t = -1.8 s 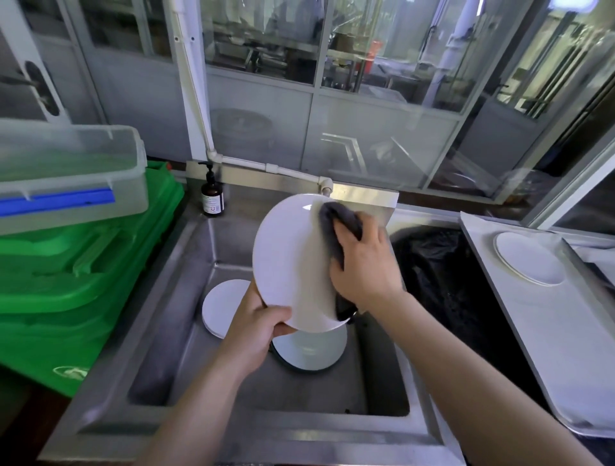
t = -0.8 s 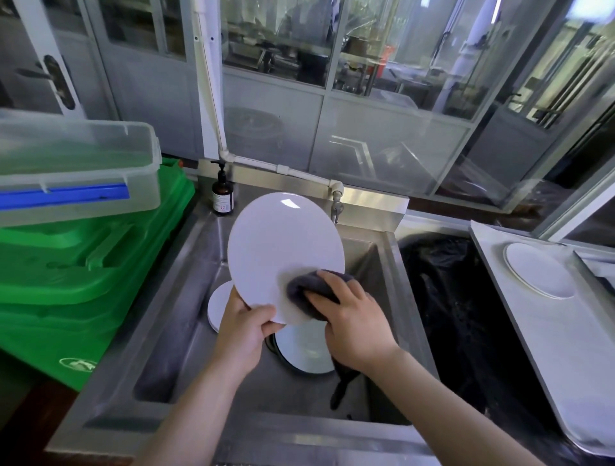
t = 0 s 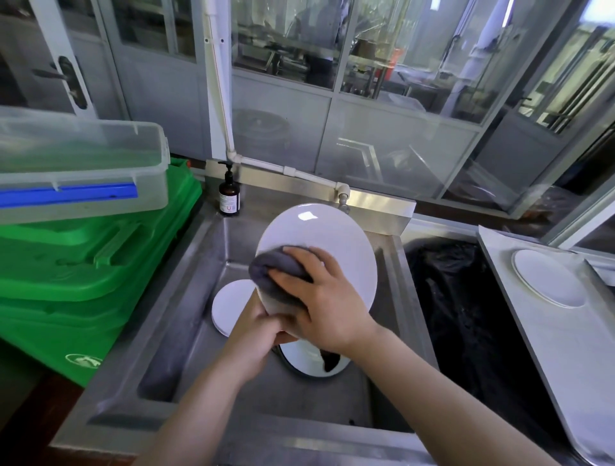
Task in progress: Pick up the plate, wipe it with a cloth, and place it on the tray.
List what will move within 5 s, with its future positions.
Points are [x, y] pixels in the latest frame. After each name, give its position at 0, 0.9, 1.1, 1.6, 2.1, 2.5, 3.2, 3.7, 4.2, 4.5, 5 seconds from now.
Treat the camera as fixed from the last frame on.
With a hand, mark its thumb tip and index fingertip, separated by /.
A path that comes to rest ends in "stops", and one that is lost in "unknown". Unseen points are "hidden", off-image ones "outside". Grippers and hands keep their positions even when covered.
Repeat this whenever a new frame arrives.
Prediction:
white plate: [316, 269] [304, 246] [303, 247] [333, 231] [381, 203] [377, 216] [333, 194] [309, 161] [321, 159] [326, 173] [310, 181]
dark grey cloth: [282, 275] [294, 288] [300, 291] [382, 267] [412, 231] [441, 251] [425, 258] [391, 191] [348, 222] [361, 200] [372, 200]
left hand: [292, 326]/[301, 276] [250, 263]/[302, 268] [268, 274]/[299, 272] [296, 259]/[302, 235] [330, 234]/[347, 207] [304, 232]/[337, 208] [271, 211]/[291, 186] [278, 192]/[281, 158] [301, 206]/[312, 180] [307, 215]/[319, 186] [290, 220]/[295, 197]
right hand: [285, 310]/[273, 274] [317, 307]/[283, 299] [322, 310]/[292, 307] [397, 271]/[369, 276] [408, 230]/[438, 183] [435, 189]/[396, 190] [423, 194]/[394, 194] [384, 210]/[386, 170] [345, 221]/[342, 188] [363, 207]/[351, 178] [373, 207]/[358, 187]

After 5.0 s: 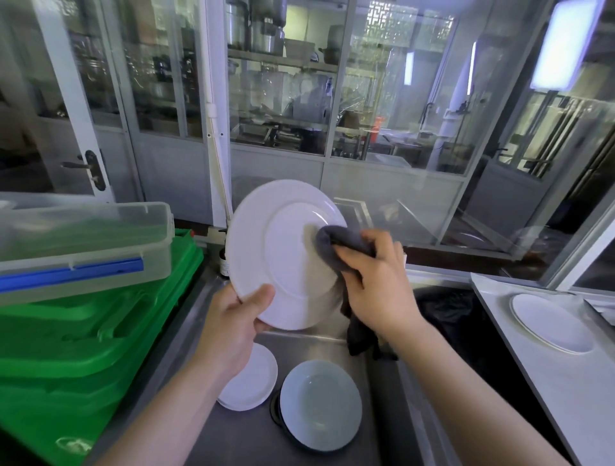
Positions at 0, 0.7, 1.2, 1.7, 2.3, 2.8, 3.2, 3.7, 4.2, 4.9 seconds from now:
white plate: [287, 254] [295, 255] [295, 264] [258, 245] [239, 217] [285, 230] [294, 242] [290, 210] [288, 227] [296, 242]
dark grey cloth: [346, 264] [285, 274] [288, 214] [340, 255] [332, 290] [347, 303] [376, 308] [357, 268] [305, 289] [344, 294]
left hand: [272, 289]/[276, 268] [283, 290]/[285, 270] [285, 290]/[290, 278] [234, 272]/[235, 246] [213, 247]/[214, 222] [241, 261]/[257, 241] [229, 202]/[255, 210] [242, 207]/[247, 197] [253, 223]/[258, 218] [269, 237]/[277, 239]
right hand: [347, 271]/[333, 254] [298, 280]/[278, 260] [291, 213]/[260, 189] [339, 234]/[325, 209] [336, 266]/[339, 236] [336, 241]/[326, 229] [358, 240]/[337, 231] [349, 248]/[355, 232] [299, 291]/[296, 268] [339, 270]/[341, 245]

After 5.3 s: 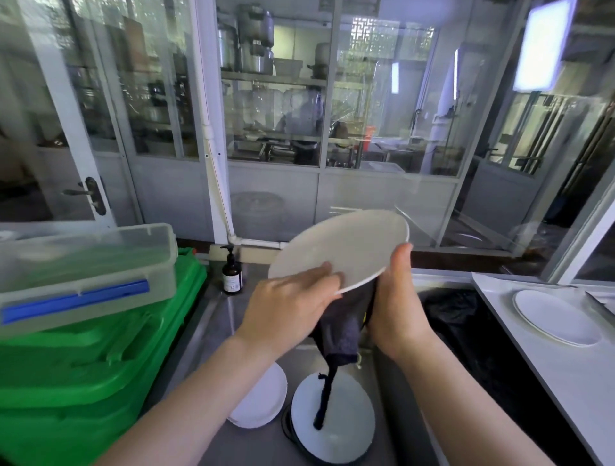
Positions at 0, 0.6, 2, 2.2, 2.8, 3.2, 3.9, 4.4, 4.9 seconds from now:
white plate: [340, 251] [342, 256] [345, 279] [339, 278] [339, 290] [358, 295] [402, 370] [400, 432] [435, 453]
dark grey cloth: [343, 322] [372, 337] [334, 266] [306, 291] [319, 316] [343, 323] [450, 406] outside outside
left hand: [333, 282]/[339, 275] [290, 253]/[305, 257] [317, 325]/[333, 300] [307, 330]/[332, 301] [322, 341]/[333, 312] [325, 314]/[350, 312] [354, 362]/[362, 359] [342, 420]/[352, 415] [374, 429]/[386, 436]
right hand: [393, 239]/[341, 243] [374, 290]/[364, 278] [342, 269]/[325, 242] [320, 307]/[295, 286] [336, 337]/[311, 329] [366, 354]/[332, 340] [478, 438]/[454, 416] outside outside

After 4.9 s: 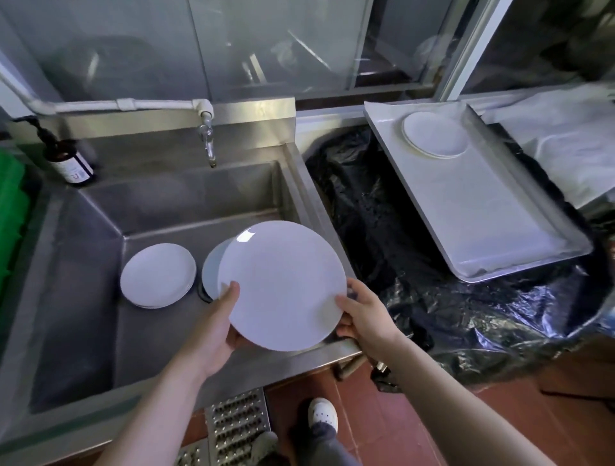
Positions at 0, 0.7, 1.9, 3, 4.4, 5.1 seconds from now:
white plate: [283, 285] [410, 193] [434, 134] [429, 131] stops
left hand: [237, 280]/[253, 281] [362, 188]/[359, 190] [385, 187]/[379, 167] [358, 220]/[353, 196] [93, 351]/[89, 337] [83, 363]/[79, 347]
right hand: [336, 298]/[328, 286] [457, 198]/[452, 192] [463, 145]/[462, 140] [412, 181]/[404, 177] [192, 296]/[187, 296] [180, 291]/[187, 289]

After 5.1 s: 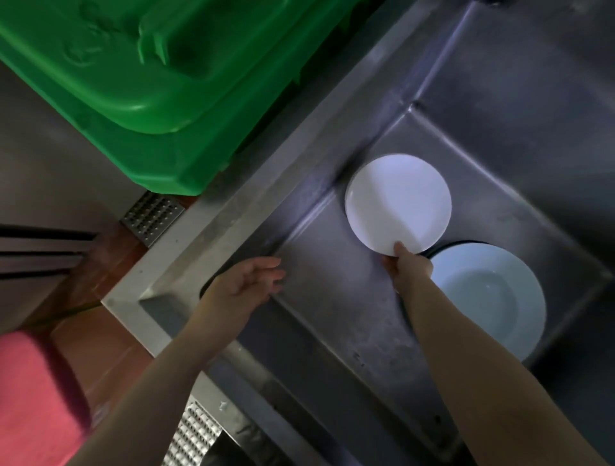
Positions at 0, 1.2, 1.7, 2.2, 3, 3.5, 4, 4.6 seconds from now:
white plate: [398, 204] [440, 219] hidden hidden hidden hidden hidden outside
left hand: [267, 280]/[278, 263] [280, 282]/[292, 272] [267, 183]/[301, 230] unknown
right hand: [391, 244]/[398, 247] [464, 285]/[474, 274] unknown

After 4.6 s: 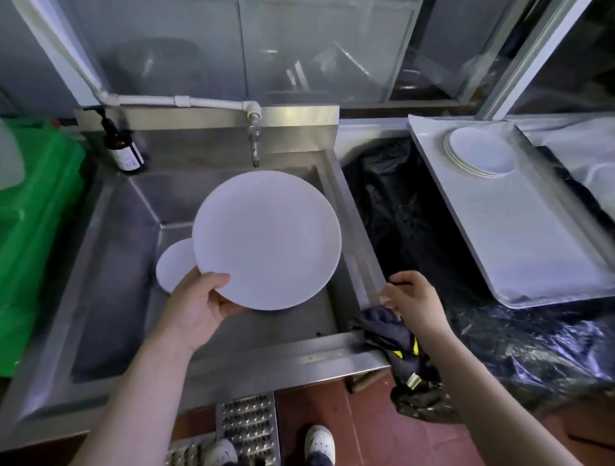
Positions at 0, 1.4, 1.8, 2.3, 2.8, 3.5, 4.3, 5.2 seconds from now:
dark grey cloth: [392, 338] [308, 161] [261, 234] [240, 244] [230, 228] [188, 258] [151, 221] [135, 282]
white plate: [267, 239] [243, 196] [186, 174] [190, 175] [208, 191] [218, 214] [233, 224] [181, 212]
left hand: [230, 276]/[239, 249] [235, 277]/[230, 234] [210, 254]/[190, 208] [207, 262]/[204, 211] [214, 274]/[211, 219] [217, 295]/[216, 230] [226, 301]/[230, 248] [195, 294]/[191, 243]
right hand: [385, 286]/[389, 283] [337, 178]/[303, 147] [299, 248]/[256, 231] [282, 261]/[239, 230] [282, 244]/[242, 214] [236, 265]/[183, 243] [211, 234]/[150, 199] [204, 279]/[135, 271]

